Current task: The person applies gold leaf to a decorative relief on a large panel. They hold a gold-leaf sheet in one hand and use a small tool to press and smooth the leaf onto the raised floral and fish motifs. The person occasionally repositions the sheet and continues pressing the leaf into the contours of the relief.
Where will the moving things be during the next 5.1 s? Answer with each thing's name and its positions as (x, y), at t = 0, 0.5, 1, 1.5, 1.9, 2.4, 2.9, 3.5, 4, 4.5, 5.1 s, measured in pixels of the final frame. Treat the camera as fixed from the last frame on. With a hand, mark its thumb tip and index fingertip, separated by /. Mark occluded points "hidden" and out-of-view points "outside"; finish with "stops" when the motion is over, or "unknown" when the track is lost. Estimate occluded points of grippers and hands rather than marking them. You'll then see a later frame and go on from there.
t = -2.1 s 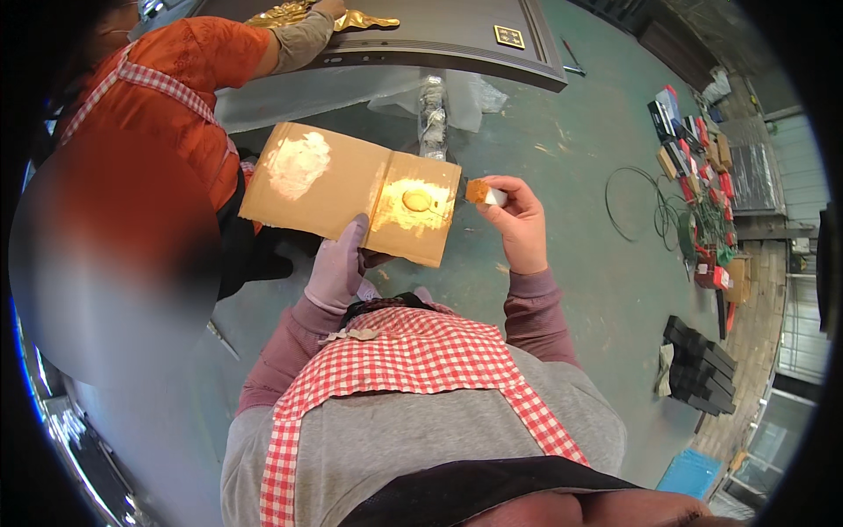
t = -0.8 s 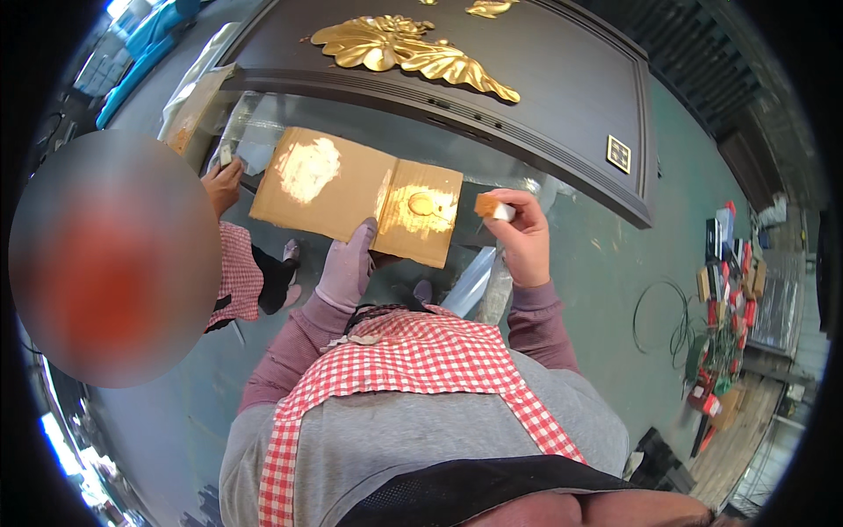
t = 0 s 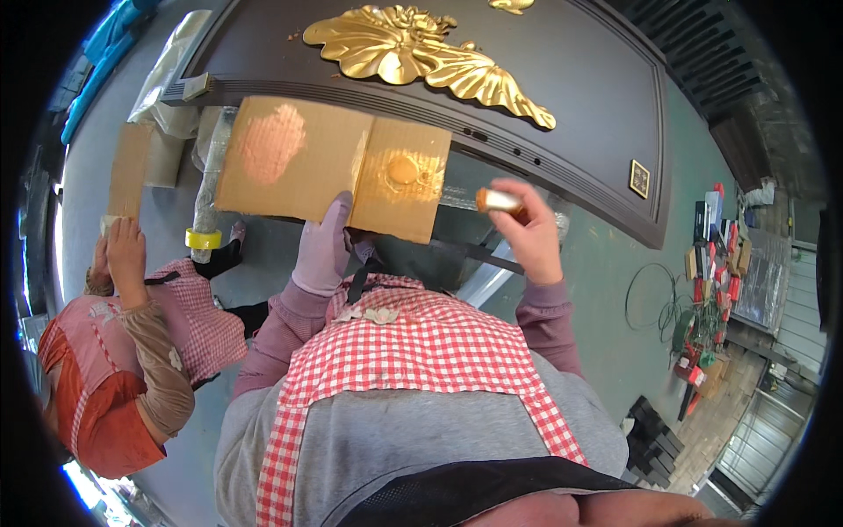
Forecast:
paint-stained cardboard palette: (335, 166) (310, 130) (320, 109) (292, 96) (305, 84) (299, 85) (297, 86) (294, 87) (298, 75) (298, 73) (300, 84)
small white gold-stained sponge: (498, 200) (406, 125) (466, 76) (446, 82) (459, 80) (432, 87) (440, 79) (447, 53) (459, 69) (431, 62) (417, 47)
left hand: (351, 208)/(354, 196) (320, 183)/(325, 162) (326, 152)/(329, 131) (296, 116)/(303, 121) (310, 105)/(316, 107) (299, 105)/(305, 113) (314, 123)/(306, 102) (298, 104)/(303, 110) (292, 93)/(307, 95) (293, 91)/(308, 92) (294, 100)/(313, 99)
right hand: (493, 215)/(495, 192) (406, 139)/(404, 111) (461, 87)/(460, 70) (445, 88)/(445, 77) (456, 85)/(457, 73) (434, 92)/(435, 80) (443, 85)/(443, 74) (446, 64)/(443, 61) (458, 71)/(458, 69) (434, 67)/(433, 60) (418, 53)/(419, 44)

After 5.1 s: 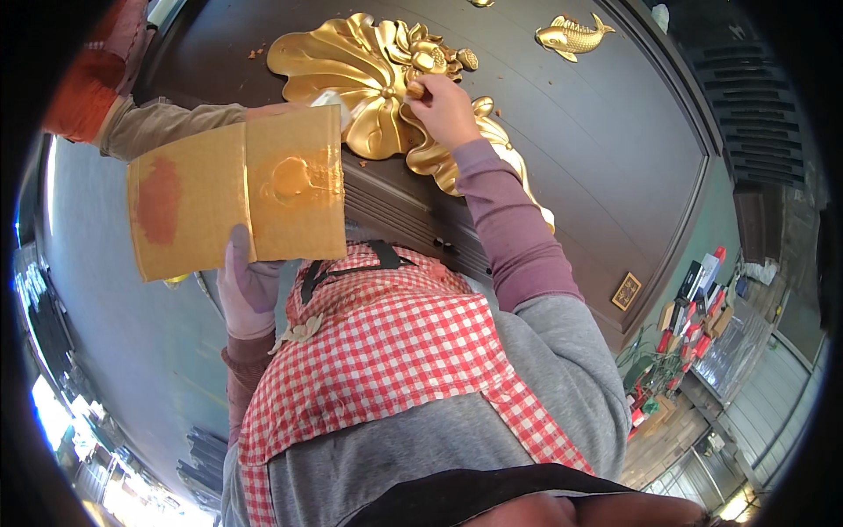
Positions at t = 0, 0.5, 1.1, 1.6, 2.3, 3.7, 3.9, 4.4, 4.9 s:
paint-stained cardboard palette: (237, 192) (240, 193) (242, 172) (221, 191) (182, 217) (191, 215) (191, 215) (189, 212) (194, 206)
small white gold-stained sponge: (416, 90) (448, 112) (340, 157) (432, 84) (377, 133) (384, 151) (396, 160) (414, 151) (397, 100)
left hand: (228, 231)/(255, 208) (261, 244)/(257, 223) (268, 236)/(265, 206) (243, 244)/(242, 218) (181, 251)/(195, 225) (196, 250)/(204, 228) (210, 250)/(205, 233) (194, 247)/(205, 225) (200, 241)/(212, 222)
right hand: (414, 100)/(421, 84) (438, 121)/(445, 111) (348, 172)/(336, 146) (415, 106)/(421, 76) (384, 136)/(375, 120) (389, 156)/(385, 146) (397, 157)/(393, 148) (410, 152)/(408, 143) (400, 104)/(404, 95)

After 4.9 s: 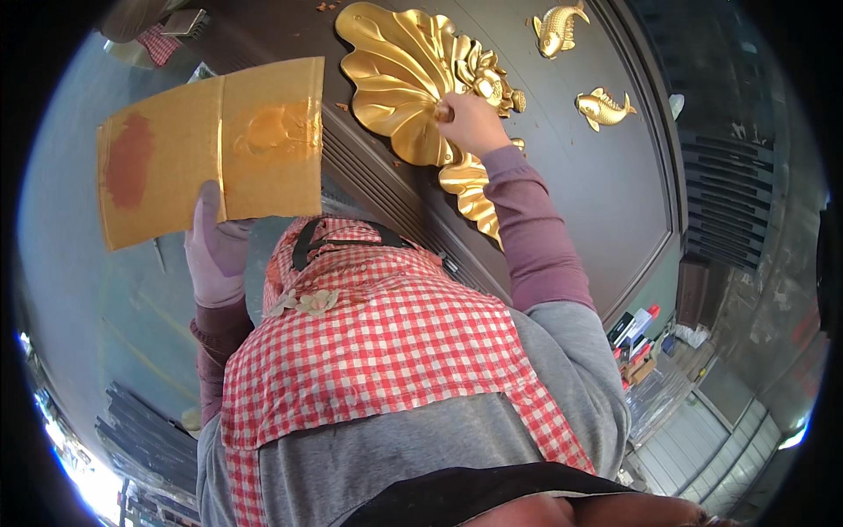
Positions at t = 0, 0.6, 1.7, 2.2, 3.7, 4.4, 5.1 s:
paint-stained cardboard palette: (211, 149) (250, 140) (189, 180) (193, 172) (188, 178) (189, 179) (205, 169)
small white gold-stained sponge: (443, 112) (390, 119) (387, 124) (390, 121) (370, 94) (372, 110) (411, 86)
left hand: (209, 193)/(223, 174) (282, 209)/(264, 169) (197, 209)/(208, 190) (224, 216)/(207, 193) (226, 221)/(202, 197) (227, 223)/(208, 197) (239, 218)/(218, 188)
right hand: (444, 117)/(450, 110) (397, 134)/(386, 99) (391, 131)/(387, 117) (392, 132)/(391, 119) (367, 104)/(374, 94) (372, 116)/(375, 105) (401, 102)/(402, 87)

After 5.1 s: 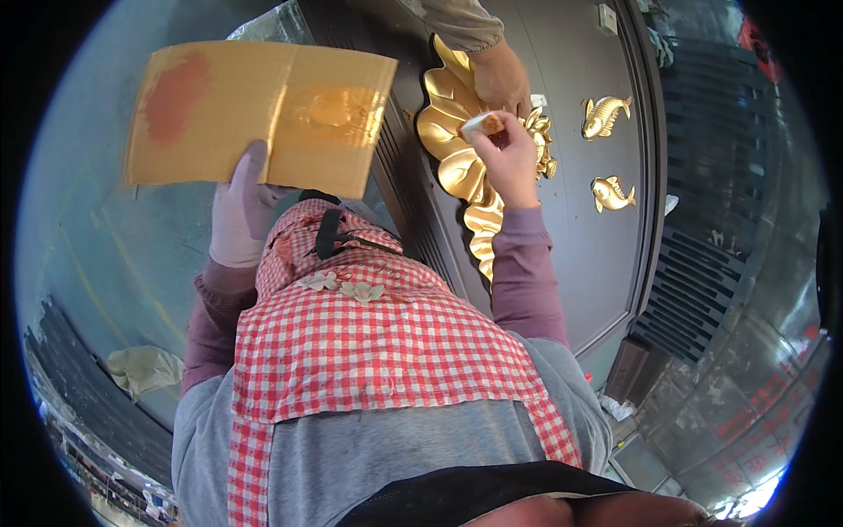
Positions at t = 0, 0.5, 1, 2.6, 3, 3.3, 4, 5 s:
paint-stained cardboard palette: (258, 113) (286, 107) (275, 110) (256, 103) (259, 99) (259, 94) (256, 90) (238, 90)
small white gold-stained sponge: (482, 125) (428, 128) (529, 127) (444, 147) (462, 131) (473, 143) (482, 138) (441, 94)
left hand: (271, 180)/(266, 140) (285, 187)/(296, 147) (281, 182)/(282, 144) (265, 171)/(254, 138) (260, 155)/(257, 132) (250, 139)/(262, 123) (245, 130)/(258, 113) (226, 135)/(234, 117)
right hand: (468, 135)/(474, 122) (430, 144)/(427, 114) (512, 136)/(526, 115) (445, 158)/(448, 144) (453, 137)/(462, 127) (467, 145)/(475, 136) (474, 140)/(480, 128) (441, 102)/(446, 90)

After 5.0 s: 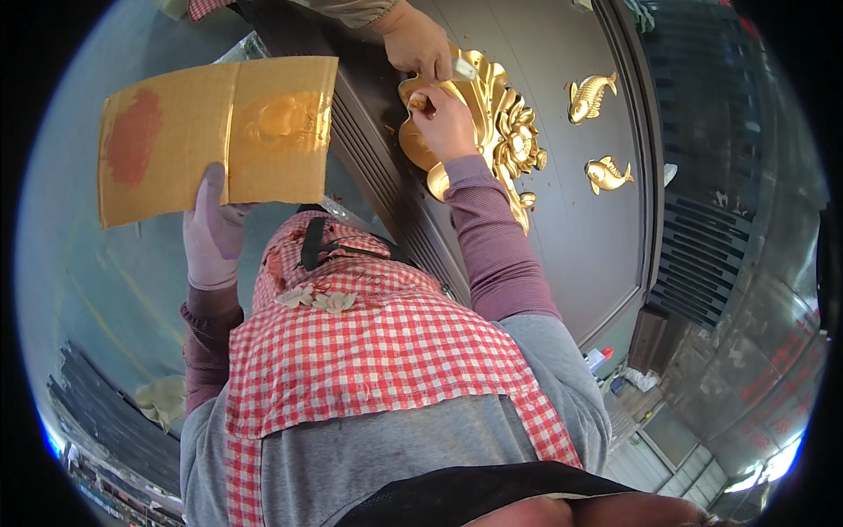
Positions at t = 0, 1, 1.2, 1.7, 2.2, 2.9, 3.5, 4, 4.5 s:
paint-stained cardboard palette: (217, 136) (236, 131) (234, 130) (286, 122) (291, 114) (239, 73) (234, 70) (229, 74) (224, 73)
small white gold-stained sponge: (419, 101) (454, 120) (486, 144) (471, 151) (473, 134) (444, 74) (452, 88) (449, 91) (422, 43)
left hand: (215, 182)/(219, 161) (227, 180)/(234, 160) (242, 189)/(233, 161) (292, 192)/(299, 155) (286, 192)/(302, 156) (244, 136)/(241, 99) (222, 97)/(237, 88) (220, 104)/(230, 92) (221, 109)/(226, 96)
right hand: (420, 110)/(423, 96) (454, 125)/(461, 121) (481, 143)/(490, 138) (468, 162)/(478, 132) (474, 145)/(480, 122) (437, 79)/(446, 72) (446, 94)/(450, 84) (442, 96)/(447, 86) (417, 50)/(420, 40)

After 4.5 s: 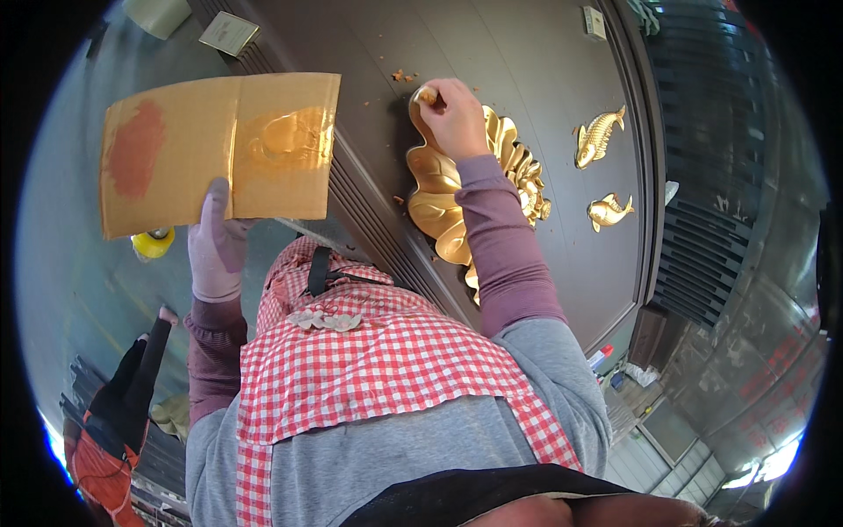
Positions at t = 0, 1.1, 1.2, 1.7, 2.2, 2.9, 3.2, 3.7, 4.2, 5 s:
paint-stained cardboard palette: (217, 150) (254, 133) (253, 132) (256, 136) (238, 138) stops
small white gold-stained sponge: (427, 96) (435, 137) (407, 133) (519, 115) (458, 100) (437, 84) (468, 130) (457, 124) (453, 135) (472, 150)
left hand: (222, 197)/(224, 172) (266, 205)/(264, 169) (262, 209)/(267, 171) (272, 212)/(270, 173) (251, 198)/(250, 162) (259, 193)/(254, 155) (257, 196)/(243, 159) (253, 193)/(246, 163) (251, 185)/(237, 153) (255, 194)/(249, 160)
right hand: (422, 104)/(425, 92) (435, 150)/(434, 116) (413, 148)/(404, 118) (499, 127)/(505, 106) (451, 105)/(459, 95) (434, 90)/(442, 80) (460, 136)/(469, 125) (455, 132)/(458, 123) (451, 140)/(454, 133) (474, 153)/(477, 144)

